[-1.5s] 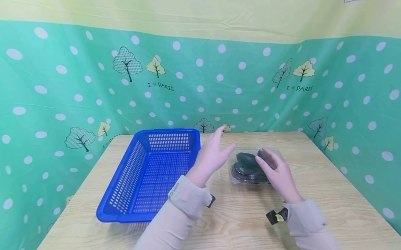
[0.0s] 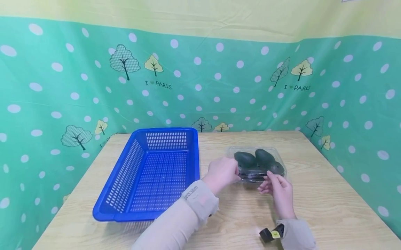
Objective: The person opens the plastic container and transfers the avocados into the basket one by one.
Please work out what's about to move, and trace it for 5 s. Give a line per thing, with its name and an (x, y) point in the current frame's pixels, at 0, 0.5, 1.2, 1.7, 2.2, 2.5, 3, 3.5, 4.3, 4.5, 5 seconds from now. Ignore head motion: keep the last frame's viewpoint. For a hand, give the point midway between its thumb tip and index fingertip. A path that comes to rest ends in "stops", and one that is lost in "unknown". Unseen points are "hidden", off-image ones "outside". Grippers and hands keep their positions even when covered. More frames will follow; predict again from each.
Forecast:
left hand: (236, 180) (234, 183) (231, 181) (232, 180) (233, 180) (234, 180) (233, 180) (234, 179) (235, 183) (236, 176) (232, 161)
right hand: (265, 176) (266, 184) (264, 186) (263, 185) (264, 185) (264, 185) (264, 186) stops

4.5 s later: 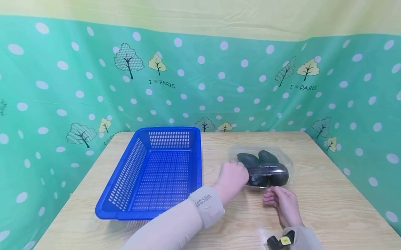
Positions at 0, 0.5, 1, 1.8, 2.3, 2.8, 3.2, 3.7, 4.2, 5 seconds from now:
left hand: (238, 177) (235, 162) (235, 147) (233, 142) (231, 145) (235, 155) (241, 157) (247, 163) (247, 169) (245, 172)
right hand: (268, 190) (268, 190) (268, 191) (267, 192) (264, 201) (279, 179) (293, 164) (295, 161) (290, 167) (285, 167)

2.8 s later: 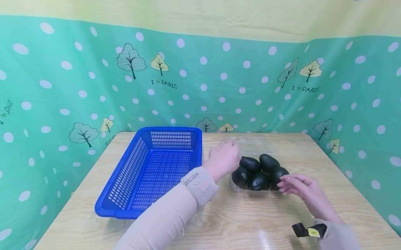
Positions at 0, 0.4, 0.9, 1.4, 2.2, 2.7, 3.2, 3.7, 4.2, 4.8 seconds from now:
left hand: (237, 156) (242, 158) (249, 164) (248, 170) (246, 173) (243, 176) stops
right hand: (281, 180) (295, 165) (297, 162) (292, 168) (287, 169) stops

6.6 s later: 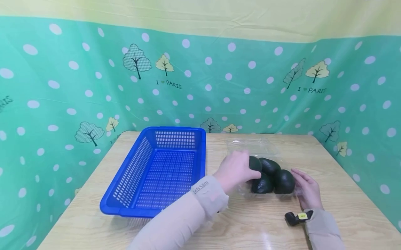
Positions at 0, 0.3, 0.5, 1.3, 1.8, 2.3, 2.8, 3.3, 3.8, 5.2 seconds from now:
dark green avocado: (252, 165) (251, 161) (253, 158) (251, 151) (242, 148) (229, 145) (223, 142) (215, 142) (206, 142) (191, 146)
left hand: (253, 170) (252, 164) (253, 160) (250, 153) (243, 146) (230, 141) (224, 141) (215, 141) (205, 140) (188, 143)

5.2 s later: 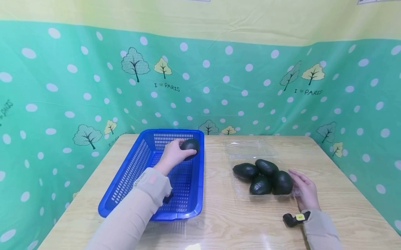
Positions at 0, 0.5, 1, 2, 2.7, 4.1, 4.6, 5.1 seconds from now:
dark green avocado: (190, 148) (188, 149) (187, 151) (185, 160) (184, 163) (183, 165) stops
left hand: (187, 145) (185, 148) (185, 151) (184, 164) (183, 167) (183, 167) (184, 162) (187, 154)

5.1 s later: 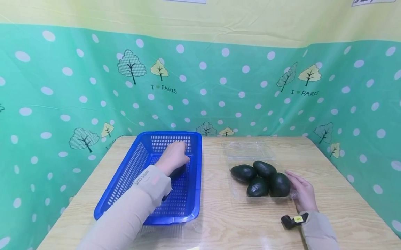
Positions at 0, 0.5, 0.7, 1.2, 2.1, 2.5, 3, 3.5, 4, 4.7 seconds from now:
left hand: (184, 156) (186, 151) (187, 147) (197, 144) (222, 143) (230, 146) (237, 153) (242, 157) (246, 161) (254, 167)

